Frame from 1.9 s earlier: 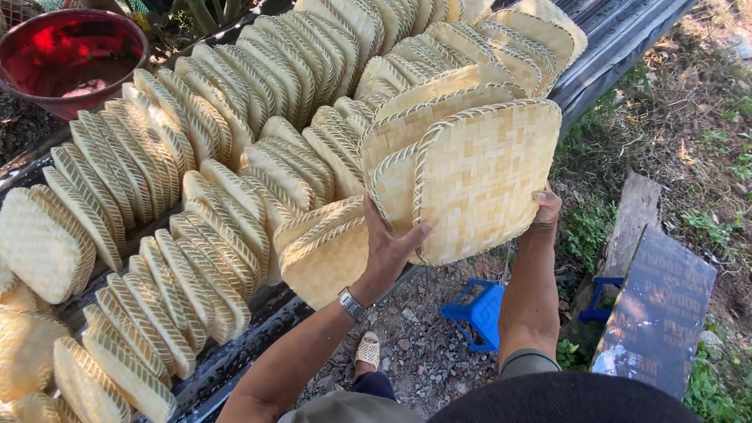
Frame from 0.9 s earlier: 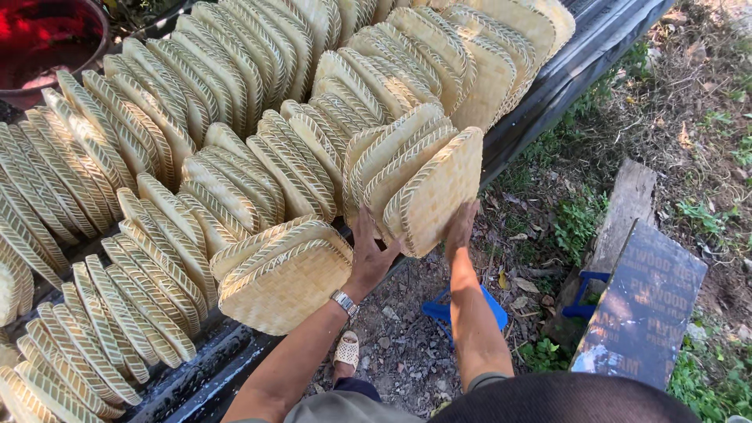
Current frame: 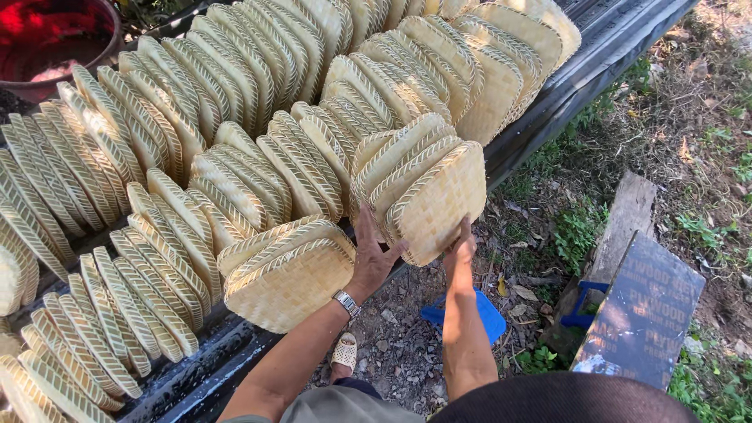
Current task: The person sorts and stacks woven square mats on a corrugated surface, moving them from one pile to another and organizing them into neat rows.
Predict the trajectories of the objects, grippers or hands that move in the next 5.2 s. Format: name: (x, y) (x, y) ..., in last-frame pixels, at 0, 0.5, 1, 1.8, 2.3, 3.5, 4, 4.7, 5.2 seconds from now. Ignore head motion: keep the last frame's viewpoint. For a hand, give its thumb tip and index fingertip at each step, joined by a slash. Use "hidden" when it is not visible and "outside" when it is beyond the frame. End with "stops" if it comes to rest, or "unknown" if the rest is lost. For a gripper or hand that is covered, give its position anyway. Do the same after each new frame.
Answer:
stack of woven bamboo mats: (402, 170) (410, 173) (418, 183) (419, 192) stops
woven square bamboo mat: (439, 202) (445, 228) (547, 183) (255, 358) (290, 301) stops
left hand: (408, 245)/(362, 205) (388, 230)/(362, 203) (367, 243)/(358, 203) (163, 411)/(161, 365) (244, 341)/(199, 310) (237, 361)/(192, 357) (210, 377)/(174, 378) outside outside
right hand: (468, 217)/(457, 218) (474, 248)/(460, 236) (568, 257)/(553, 208) (301, 379)/(303, 352) (329, 316)/(350, 296) (401, 234)/(441, 221) (402, 246)/(444, 232) (282, 326)/(304, 296) outside/(96, 420)

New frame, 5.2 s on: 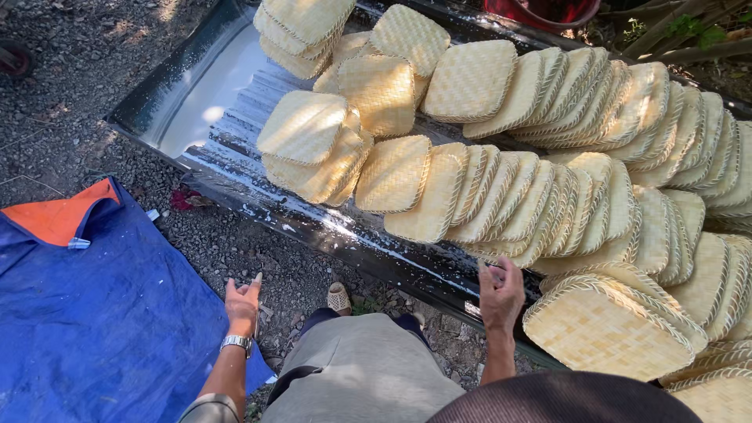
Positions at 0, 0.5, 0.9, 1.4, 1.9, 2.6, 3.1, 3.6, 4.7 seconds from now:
bunch of woven bamboo mats: (399, 176) (399, 176) (394, 177) (390, 179) (393, 179) (444, 202) (447, 207) (443, 198) (453, 190)
left hand: (261, 276)/(229, 276) (320, 241)/(304, 231) (407, 207)/(391, 174) (412, 204)/(398, 168) (384, 185)/(362, 186) (433, 204)/(418, 216) (440, 205)/(424, 214) (434, 197)/(429, 192) (323, 128)/(300, 120)
right hand: (481, 265)/(501, 256) (419, 238)/(442, 235) (426, 212)/(440, 212) (421, 221)/(445, 206) (427, 160)/(444, 142) (445, 160)/(457, 146) (442, 162)/(455, 151) (443, 155)/(450, 141) (391, 172)/(387, 178)

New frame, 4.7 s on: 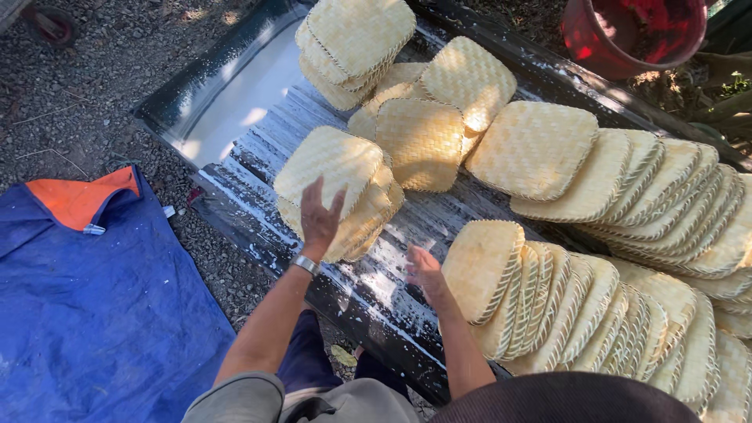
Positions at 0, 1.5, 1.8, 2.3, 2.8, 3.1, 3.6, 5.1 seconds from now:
pile of woven bamboo mats: (337, 192) (316, 164) (332, 184) (425, 245) (434, 251) (436, 245) (443, 252) (440, 255)
left hand: (343, 194)/(319, 179) (284, 154)/(280, 146) (301, 176)/(308, 168) (398, 237)/(405, 216) (419, 246)/(414, 220) (429, 254)/(410, 214) (438, 264)/(426, 216) (416, 306)/(411, 234)
right hand: (414, 249)/(409, 246) (345, 192)/(362, 191) (350, 199)/(376, 196) (441, 274)/(485, 275) (432, 244)/(470, 217) (461, 227)/(483, 208) (454, 274)/(482, 258) (432, 214)/(452, 188)

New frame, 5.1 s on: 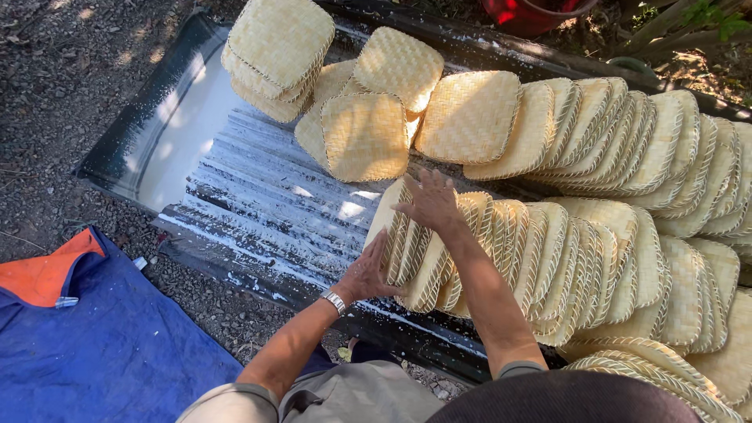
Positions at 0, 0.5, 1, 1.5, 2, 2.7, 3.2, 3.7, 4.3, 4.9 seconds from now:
pile of woven bamboo mats: (414, 244) (409, 246) (401, 247) (400, 252) (399, 250) (388, 248) stops
small bunch of woven bamboo mats: (469, 116) (469, 116) (469, 116) (469, 122) (458, 118) (505, 123) (509, 116) (513, 119) stops
left hand: (403, 300)/(381, 232) (399, 298)/(375, 232) (378, 264)/(369, 221) (379, 262)/(372, 221) (380, 255)/(370, 217) (362, 246)/(359, 213) (357, 244)/(356, 210) (349, 212)/(349, 192) (334, 149)/(289, 146) (314, 132)/(290, 131)
right hand: (396, 208)/(409, 178) (385, 225)/(395, 191) (433, 178)/(457, 163) (486, 140)/(506, 135) (463, 131)/(477, 132) (502, 143)/(543, 137) (505, 134)/(548, 135) (526, 137)/(557, 119) (533, 140)/(562, 124) (527, 143)/(558, 124)

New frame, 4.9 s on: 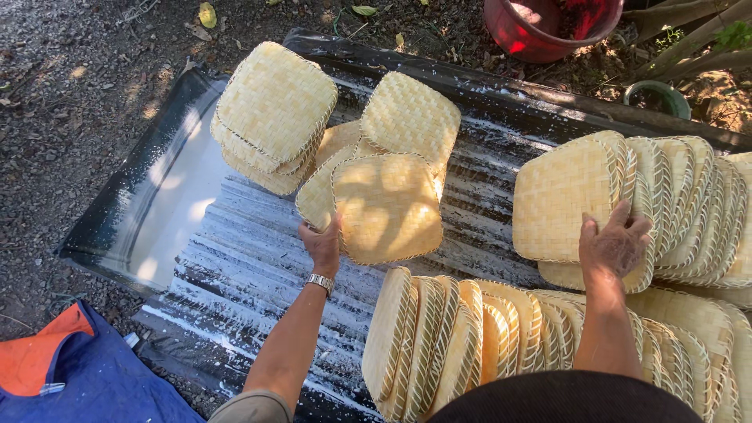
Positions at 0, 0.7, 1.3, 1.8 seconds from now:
small bunch of woven bamboo mats: (570, 197) (572, 183) (564, 182) (531, 187)
loose pile of woven bamboo mats: (385, 179) (429, 171) (479, 171) (477, 180)
left hand: (338, 215)/(311, 212) (396, 237)/(394, 229) (443, 269)/(449, 256) (453, 266)/(460, 253)
right hand: (587, 221)/(625, 201) (585, 207)/(627, 191) (520, 234)/(529, 219) (475, 248)/(509, 224)

